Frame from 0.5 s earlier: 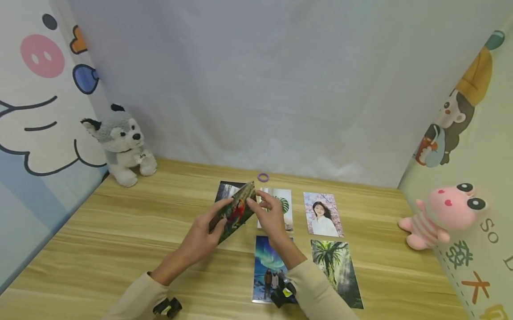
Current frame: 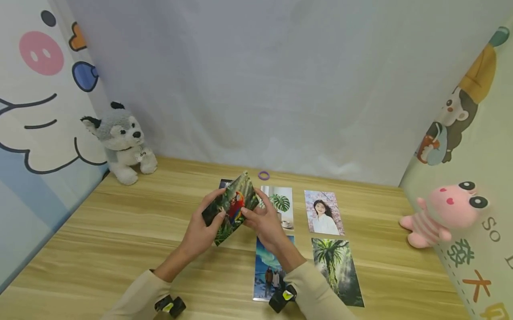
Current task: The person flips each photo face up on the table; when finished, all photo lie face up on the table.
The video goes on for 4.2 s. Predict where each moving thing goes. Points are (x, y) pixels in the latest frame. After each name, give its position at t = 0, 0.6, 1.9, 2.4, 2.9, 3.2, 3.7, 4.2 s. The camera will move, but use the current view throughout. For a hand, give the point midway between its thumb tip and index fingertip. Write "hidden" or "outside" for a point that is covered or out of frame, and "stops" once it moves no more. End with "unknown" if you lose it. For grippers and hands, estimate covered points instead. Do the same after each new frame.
parrot photo: (232, 209) (233, 211) (228, 232) (226, 230) (222, 222) (220, 227) (219, 247) (217, 257)
left hand: (225, 199) (224, 199) (227, 202) (223, 202) (215, 195) (216, 200) (220, 218) (219, 229)
right hand: (247, 195) (247, 197) (238, 205) (239, 208) (237, 219) (236, 229) (231, 247) (229, 258)

